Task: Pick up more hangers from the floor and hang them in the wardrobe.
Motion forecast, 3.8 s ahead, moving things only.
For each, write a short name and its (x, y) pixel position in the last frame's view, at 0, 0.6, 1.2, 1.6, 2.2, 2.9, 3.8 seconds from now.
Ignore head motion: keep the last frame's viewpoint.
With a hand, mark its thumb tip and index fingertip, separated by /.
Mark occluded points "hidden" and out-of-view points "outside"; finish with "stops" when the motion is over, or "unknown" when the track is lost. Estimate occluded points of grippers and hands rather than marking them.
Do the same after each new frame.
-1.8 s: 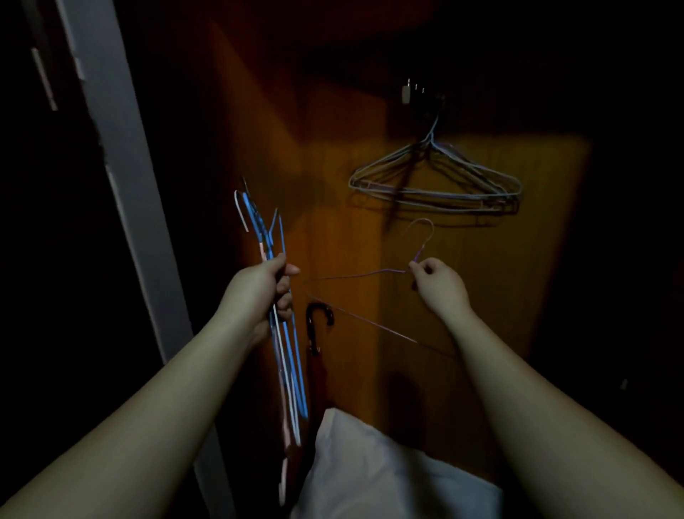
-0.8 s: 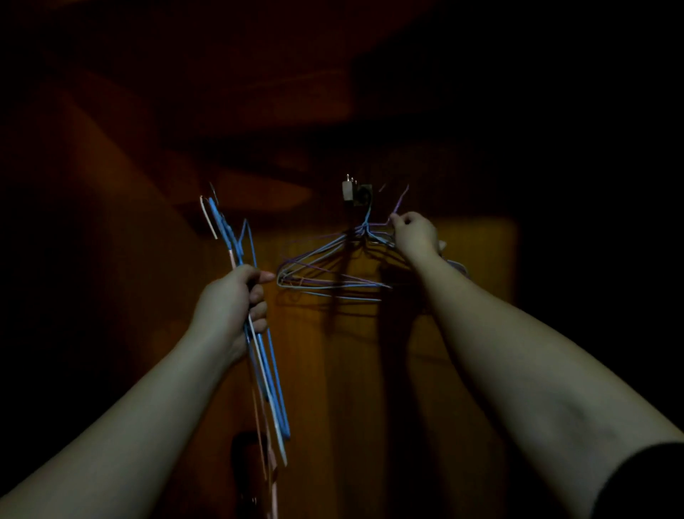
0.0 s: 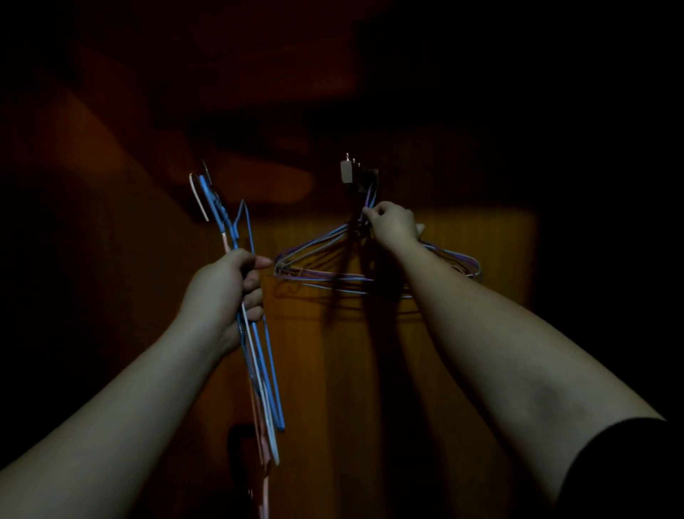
purple wire hanger: (369, 251) (370, 252) (372, 252) (356, 261) stops
blue hanger: (249, 303) (249, 306) (217, 333) (179, 402) (154, 472) (341, 359) (410, 266)
thin dark green wire hanger: hidden hidden hidden (190, 378) (193, 427) (149, 404) (211, 302)
white notched wire hanger: (249, 332) (249, 336) (222, 366) (170, 440) (157, 485) (146, 453) (218, 331)
pink hanger: (253, 380) (253, 384) (226, 409) (176, 487) outside outside (218, 391)
left hand: (260, 259)/(268, 264) (256, 259)/(268, 265) (239, 272)/(258, 283) (217, 328)/(240, 351) (216, 371)/(232, 404) (178, 361)/(191, 384) (225, 261)/(240, 274)
right hand: (367, 205)/(369, 216) (369, 208)/(377, 216) (363, 216)/(377, 214) (238, 285)/(249, 284) (214, 341)/(246, 320) (350, 288)/(370, 311) (418, 221)/(419, 235)

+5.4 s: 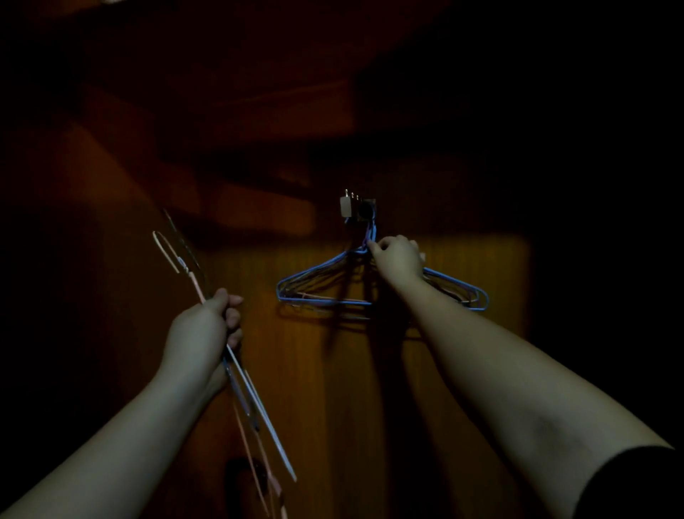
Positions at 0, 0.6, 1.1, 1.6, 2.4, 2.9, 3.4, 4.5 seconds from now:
thin dark green wire hanger: (222, 332) (199, 349) (149, 439) (149, 498) (383, 381) (402, 302) (375, 277) (372, 287)
white notched wire hanger: (235, 358) (224, 379) (159, 473) outside (186, 410) (209, 343) (217, 340) (227, 354)
pink hanger: (244, 407) (233, 428) outside outside (173, 484) (214, 407) (226, 397) (234, 411)
left hand: (224, 286)/(242, 299) (223, 297)/(241, 309) (182, 380)/(213, 402) (149, 417)/(169, 447) (190, 333)/(207, 355) (210, 276)/(227, 293) (215, 271)/(233, 288) (225, 283)/(244, 300)
right hand: (372, 238)/(377, 247) (371, 239)/(388, 238) (210, 331)/(219, 319) (202, 370)/(234, 392) (384, 315)/(400, 338) (403, 245)/(404, 258) (383, 224)/(385, 231) (364, 243)/(373, 250)

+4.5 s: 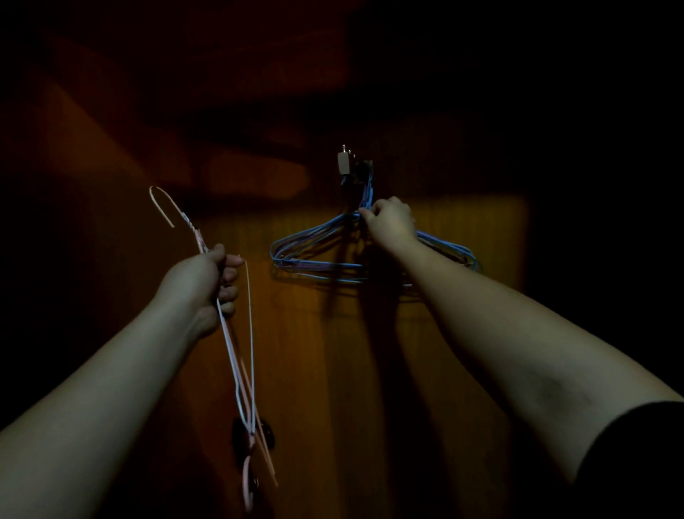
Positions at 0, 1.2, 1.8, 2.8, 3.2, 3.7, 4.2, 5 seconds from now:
thin dark green wire hanger: (371, 248) (358, 263) (358, 263) hidden hidden hidden hidden hidden
white notched wire hanger: (230, 316) (212, 411) (235, 451) (366, 368) (402, 304) (385, 231) (371, 243) (368, 248)
pink hanger: (239, 369) (194, 491) outside (161, 499) (213, 430) (238, 382) (247, 374) (239, 404)
left hand: (223, 246)/(243, 262) (227, 334)/(239, 363) (190, 361)/(198, 387) (171, 350)/(176, 357) (205, 298)/(208, 305) (227, 257)/(233, 262) (235, 253)/(240, 260) (220, 268)/(223, 272)
right hand: (362, 206)/(370, 213) (233, 312)/(243, 307) (211, 369)/(249, 383) (359, 317)/(378, 343) (404, 256)/(414, 286) (388, 181)/(397, 199) (364, 199)/(377, 215) (352, 225)/(359, 231)

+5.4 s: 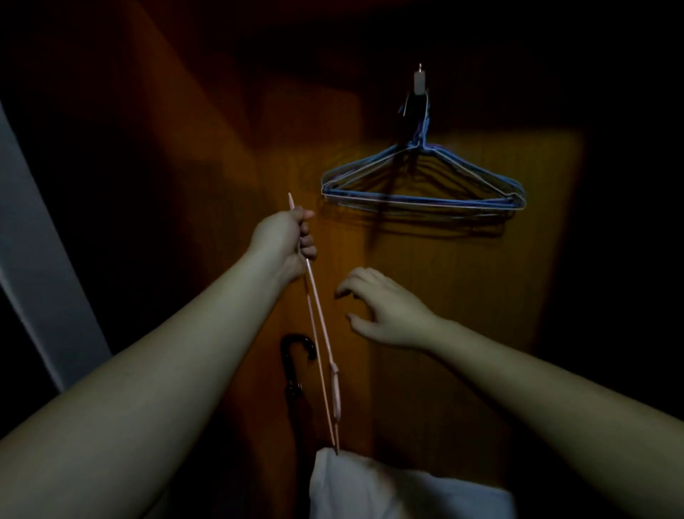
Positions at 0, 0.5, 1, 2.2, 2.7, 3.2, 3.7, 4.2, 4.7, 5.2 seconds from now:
pink hanger: (322, 332) (317, 370) (312, 416) (449, 195) (440, 156) (426, 179) (420, 183) (414, 181) stops

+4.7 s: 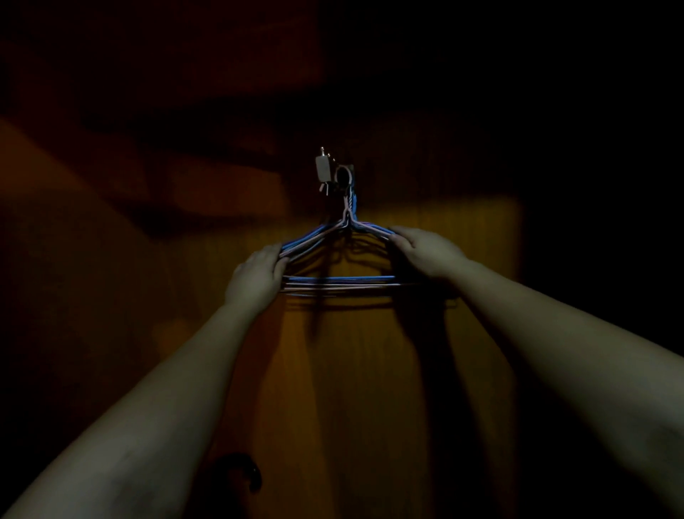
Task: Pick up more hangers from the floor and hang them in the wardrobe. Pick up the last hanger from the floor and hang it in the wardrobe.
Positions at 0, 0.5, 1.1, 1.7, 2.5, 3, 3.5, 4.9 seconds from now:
pink hanger: (345, 260) (347, 262) (323, 275) hidden hidden hidden hidden hidden
left hand: (285, 257)/(279, 242) (281, 259)/(271, 241) (305, 422)/(303, 417) outside unknown
right hand: (391, 234)/(391, 225) (399, 235)/(403, 224) (430, 443)/(433, 422) unknown

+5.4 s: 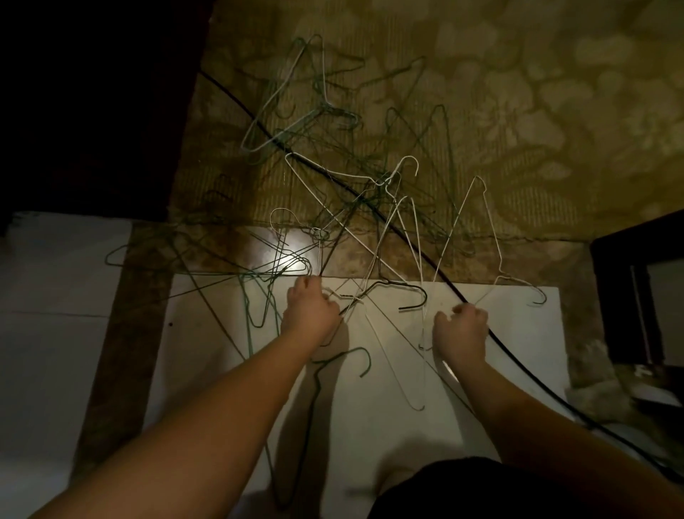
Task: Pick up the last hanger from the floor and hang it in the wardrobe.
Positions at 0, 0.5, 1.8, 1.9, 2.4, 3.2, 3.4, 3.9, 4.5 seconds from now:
bunch of green and dark wire hangers: hidden hidden (300, 214) (298, 217) (259, 232) (263, 212) (265, 206) (295, 150) (282, 150)
white wire hanger: (356, 211) (356, 211) (356, 211) (356, 211) (348, 230) (365, 191) (367, 156) (381, 78) (377, 74)
left hand: (333, 296)/(320, 279) (327, 299)/(331, 296) (310, 193)/(320, 190) (309, 194)/(319, 203) (272, 191)/(271, 217) (279, 169)/(273, 200) (273, 159)/(277, 190) (286, 86)/(310, 113) (301, 121)/(318, 149)
right hand: (441, 314)/(452, 313) (376, 237)/(388, 196) (444, 254)/(450, 261) (445, 264)/(464, 267) (410, 301)/(412, 316) (377, 254)/(381, 254) (377, 218)/(373, 207) (361, 122)/(341, 138) (373, 174)/(350, 171)

